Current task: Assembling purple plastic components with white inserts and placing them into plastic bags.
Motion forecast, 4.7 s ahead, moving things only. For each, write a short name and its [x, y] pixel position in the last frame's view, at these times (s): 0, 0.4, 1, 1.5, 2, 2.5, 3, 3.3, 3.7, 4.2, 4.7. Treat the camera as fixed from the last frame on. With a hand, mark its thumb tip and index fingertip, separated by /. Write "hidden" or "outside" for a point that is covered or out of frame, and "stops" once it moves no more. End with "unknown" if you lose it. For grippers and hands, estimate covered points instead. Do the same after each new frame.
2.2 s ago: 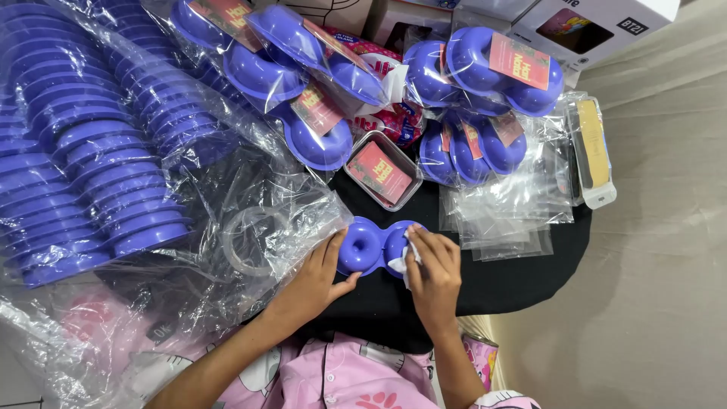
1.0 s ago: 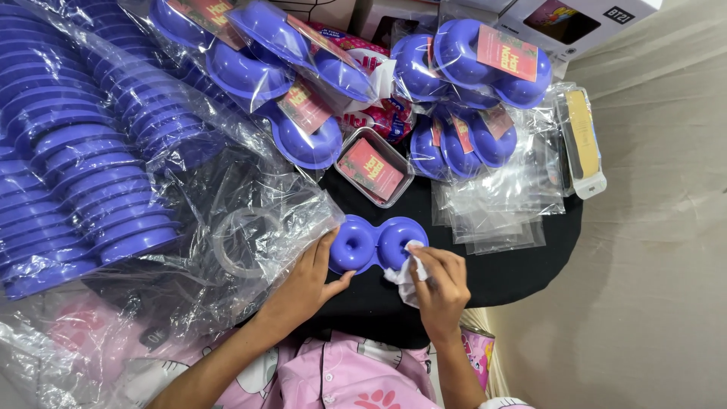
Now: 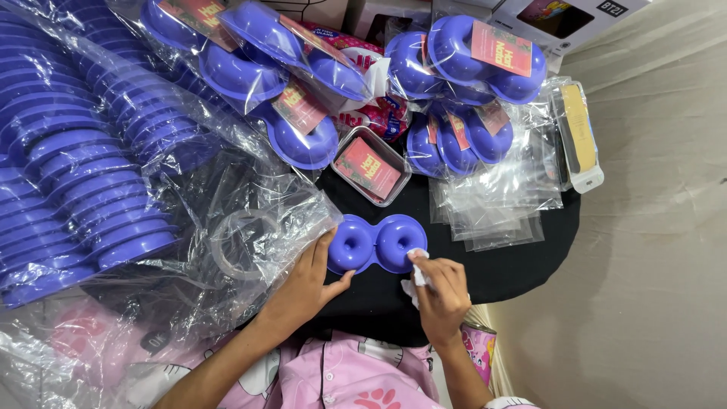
white wipe: [415, 279] [411, 274] [383, 279] [361, 262] [361, 269] [360, 269] [373, 264] [368, 275] [379, 275] [363, 303] [353, 314]
left hand: [353, 277]/[336, 230] [353, 278]/[335, 230] [348, 279]/[331, 235] [347, 278]/[326, 243] [349, 274]/[328, 235] [343, 278]/[325, 234] [352, 271]/[327, 229] [351, 277]/[329, 237] [352, 284]/[327, 230] [353, 283]/[338, 227] [345, 278]/[330, 231]
right hand: [416, 267]/[413, 257] [411, 257]/[412, 248] [359, 271]/[348, 254] [331, 255]/[320, 250] [344, 254]/[334, 250] [331, 265]/[330, 268] [352, 253]/[339, 243] [357, 258]/[347, 245] [385, 255]/[378, 240] [364, 291]/[364, 269] [353, 296]/[352, 285]

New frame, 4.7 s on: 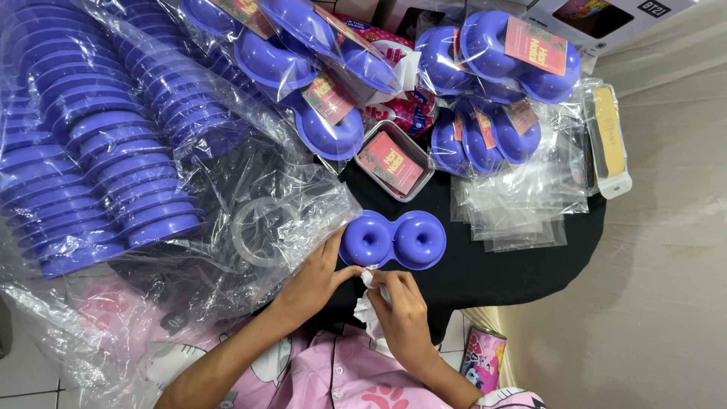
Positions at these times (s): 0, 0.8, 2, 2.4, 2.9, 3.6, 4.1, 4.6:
purple double donut mold: [393, 240] [391, 236] [403, 242] [405, 243] [409, 249] [417, 246] [428, 252] [428, 252]
white wipe: [371, 307] [358, 280] [360, 245] [372, 295] [459, 251] [433, 235] [521, 255] [521, 255]
left hand: [364, 271]/[351, 224] [347, 274]/[339, 227] [363, 277]/[344, 223] [361, 275]/[360, 223] [374, 274]/[360, 221] [367, 262]/[378, 238] [381, 292]/[393, 254] [381, 283]/[394, 243]
right hand: [372, 289]/[371, 278] [338, 253]/[339, 255] [378, 221]/[369, 222] [374, 264]/[374, 271] [465, 229]/[476, 214] [396, 257]/[393, 242] [577, 207]/[601, 203] [597, 186]/[599, 191]

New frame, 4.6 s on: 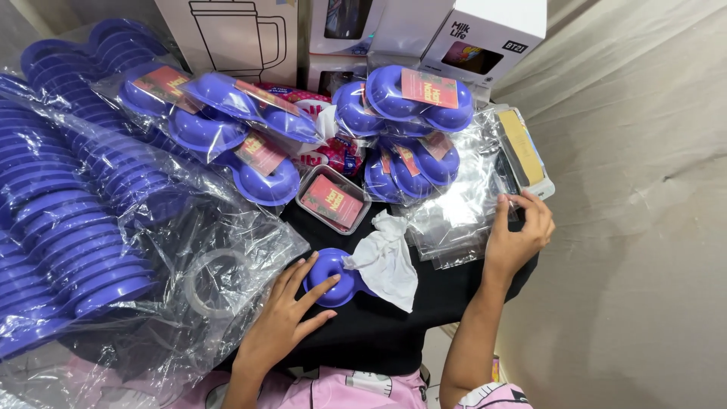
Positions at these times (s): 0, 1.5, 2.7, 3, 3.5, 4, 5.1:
clear plastic bag: [460, 210] [365, 229] [374, 267] [377, 256] [390, 271] [384, 283] [367, 282]
left hand: [332, 315]/[338, 275] [338, 229]/[347, 220] [361, 249]/[342, 221] [360, 244]/[337, 220] [377, 270]/[363, 218] [376, 277]/[381, 235] [338, 256]/[342, 238]
right hand: [503, 194]/[508, 199] [408, 223]/[398, 219] [538, 141]/[548, 148] [460, 229]/[423, 201] [435, 192]/[436, 202] [414, 213]/[416, 216] [385, 272]/[345, 255]

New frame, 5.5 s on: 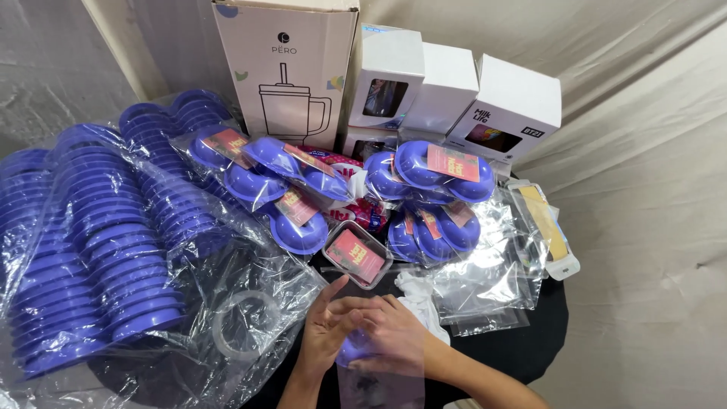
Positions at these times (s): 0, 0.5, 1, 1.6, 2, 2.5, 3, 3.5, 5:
purple double donut mold: [370, 341] [392, 285] [448, 266] [415, 267] [430, 258] [426, 262] [415, 268] [404, 278] [390, 281]
clear plastic bag: [378, 350] [370, 352] [376, 338] [376, 354] [367, 352] [368, 354] [370, 347] [375, 343] [376, 333]
left hand: [356, 317]/[346, 277] [347, 332]/[339, 300] [368, 316]/[363, 279] [372, 324]/[363, 279] [383, 322]/[377, 279] [383, 315]/[376, 280] [384, 317]/[375, 283] [383, 315]/[373, 276] [381, 320]/[361, 271]
right hand: [346, 370]/[339, 321] [395, 301]/[393, 243] [483, 246]/[437, 208] [458, 233]/[433, 225] [479, 228]/[448, 214] [479, 232]/[454, 211] [457, 242]/[439, 220] [452, 244]/[430, 230] [421, 273]/[425, 268]

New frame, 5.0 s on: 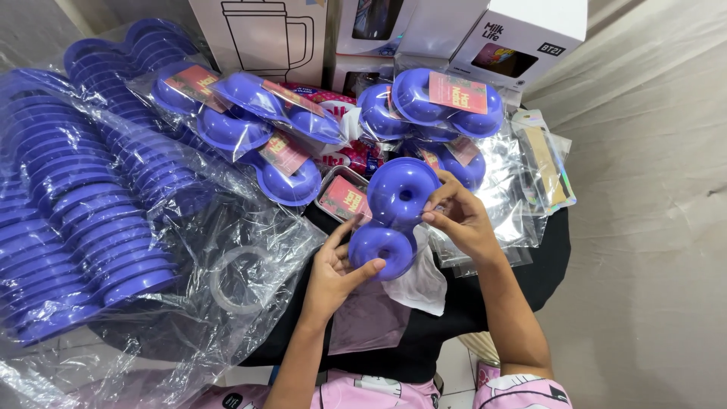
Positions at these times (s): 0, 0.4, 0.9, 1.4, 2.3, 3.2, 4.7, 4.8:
purple double donut mold: [392, 223] [388, 227] [384, 254] [377, 283] [377, 287] [381, 264] [368, 283] [371, 284]
clear plastic bag: [379, 276] [379, 275] [377, 279] [378, 279] [379, 272] [381, 253] [368, 268] [370, 268]
left hand: [384, 263]/[360, 214] [389, 262]/[380, 234] [383, 257]/[374, 226] [376, 256]/[373, 223] [387, 272]/[370, 217] [389, 268]/[381, 241] [377, 312]/[357, 277] [377, 312]/[362, 279]
right hand: [425, 213]/[429, 207] [422, 207]/[423, 204] [419, 214]/[422, 209] [416, 213]/[415, 210] [406, 225]/[422, 164] [417, 234]/[423, 171] [344, 190]/[345, 183] [345, 181]/[349, 179]

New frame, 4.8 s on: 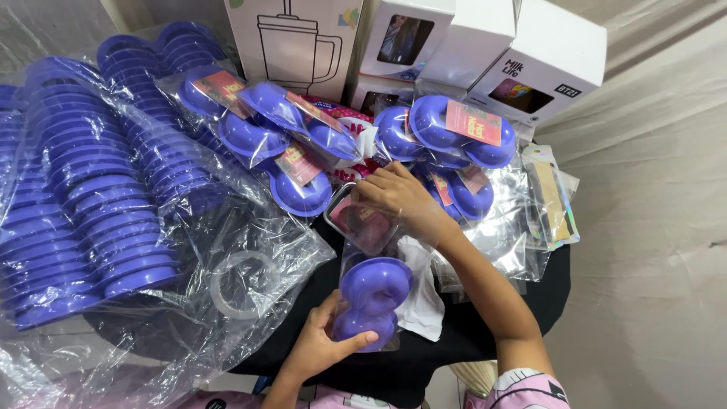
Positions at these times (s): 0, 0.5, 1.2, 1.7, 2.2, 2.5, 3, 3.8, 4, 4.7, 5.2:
purple double donut mold: [371, 306] [371, 307] [376, 309] [377, 311] [378, 312] [376, 311] [377, 312] [378, 317] [374, 308] [345, 288] [338, 292]
clear plastic bag: [373, 289] [374, 290] [381, 292] [384, 291] [387, 294] [387, 294] [389, 296] [390, 301] [378, 295] [352, 280] [343, 279]
red Hari Natal card: [361, 216] [358, 213] [426, 212] [424, 219] [412, 265] [396, 289] [391, 307] [385, 329] [377, 320] [358, 302] [345, 306]
left hand: [376, 335]/[363, 299] [374, 336]/[366, 288] [372, 337]/[360, 285] [372, 337]/[367, 289] [374, 339]/[369, 289] [373, 338]/[369, 286] [373, 336]/[371, 288] [376, 341]/[375, 294] [372, 337]/[360, 282] [354, 319]/[328, 273] [314, 283]/[279, 260]
right hand: [357, 201]/[361, 199] [375, 203]/[368, 204] [444, 188]/[414, 191] [442, 194]/[431, 190] [436, 240]/[415, 234] [413, 253]/[400, 254] [419, 283]/[389, 282] [424, 286]/[405, 301] [427, 231]/[404, 245] [390, 258]/[387, 252] [388, 264]/[388, 261]

